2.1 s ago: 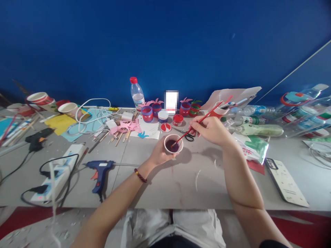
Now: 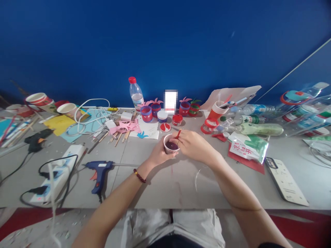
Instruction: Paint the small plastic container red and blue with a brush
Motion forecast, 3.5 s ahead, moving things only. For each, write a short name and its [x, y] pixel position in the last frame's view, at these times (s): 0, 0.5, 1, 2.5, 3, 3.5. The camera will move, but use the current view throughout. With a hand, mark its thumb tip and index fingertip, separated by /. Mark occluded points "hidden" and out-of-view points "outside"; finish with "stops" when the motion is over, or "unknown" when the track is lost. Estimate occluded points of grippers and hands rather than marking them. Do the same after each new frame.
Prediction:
long red paintbrush: [177, 138] [181, 131] [178, 137] [184, 126] [178, 138] [183, 127]
right hand: [175, 141]/[170, 144] [176, 131]/[176, 142] [176, 139]/[172, 143] [177, 128]/[176, 137] [176, 138]/[174, 144] [177, 129]/[174, 137]

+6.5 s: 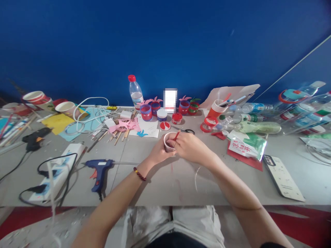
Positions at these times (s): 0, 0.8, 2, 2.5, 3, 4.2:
long red paintbrush: [175, 139] [196, 119] [204, 117] [206, 117] [207, 117] [210, 115]
left hand: [177, 150]/[175, 136] [177, 151]/[171, 135] [176, 148]/[168, 135] stops
right hand: [172, 144]/[172, 149] [189, 112]/[194, 121] [197, 113]/[204, 118] [201, 113]/[206, 117] [203, 113]/[207, 118] [207, 111]/[207, 113]

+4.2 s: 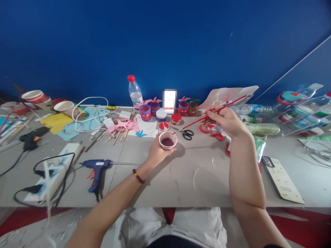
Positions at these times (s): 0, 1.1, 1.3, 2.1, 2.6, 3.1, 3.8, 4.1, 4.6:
right hand: [206, 111]/[206, 114] [203, 119]/[200, 122] [202, 119]/[201, 123] [204, 118]/[203, 122] [204, 118]/[203, 122] [206, 118]/[203, 122] [207, 118]/[204, 120] [205, 121]/[203, 123] [204, 122]/[202, 124]

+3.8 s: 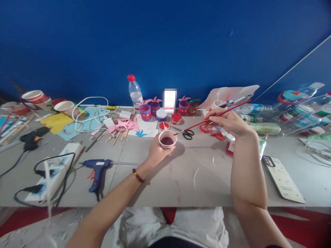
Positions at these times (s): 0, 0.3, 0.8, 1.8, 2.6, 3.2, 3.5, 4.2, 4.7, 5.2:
long red paintbrush: [211, 118] [211, 119] [210, 121] [210, 121] [211, 121] [209, 118] [204, 120] [184, 126] stops
right hand: [207, 118]/[205, 119] [205, 121]/[203, 122] [204, 122]/[203, 123] [206, 122]/[206, 123] [210, 121]/[208, 123] [205, 116]/[203, 119] [197, 120]/[196, 122] [180, 128]/[180, 135] stops

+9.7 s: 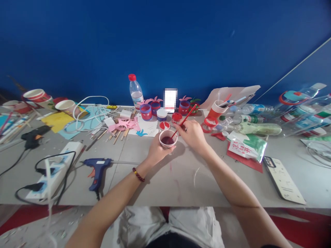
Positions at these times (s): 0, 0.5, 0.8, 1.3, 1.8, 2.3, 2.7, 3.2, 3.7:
long red paintbrush: [182, 123] [188, 121] [193, 118] [199, 116] [202, 114] [205, 113] [207, 112] stops
right hand: [175, 124]/[180, 133] [181, 119]/[184, 126] [185, 115]/[190, 121] [192, 111]/[196, 117] [195, 109]/[199, 116] [199, 107]/[202, 116] [201, 107]/[203, 115] stops

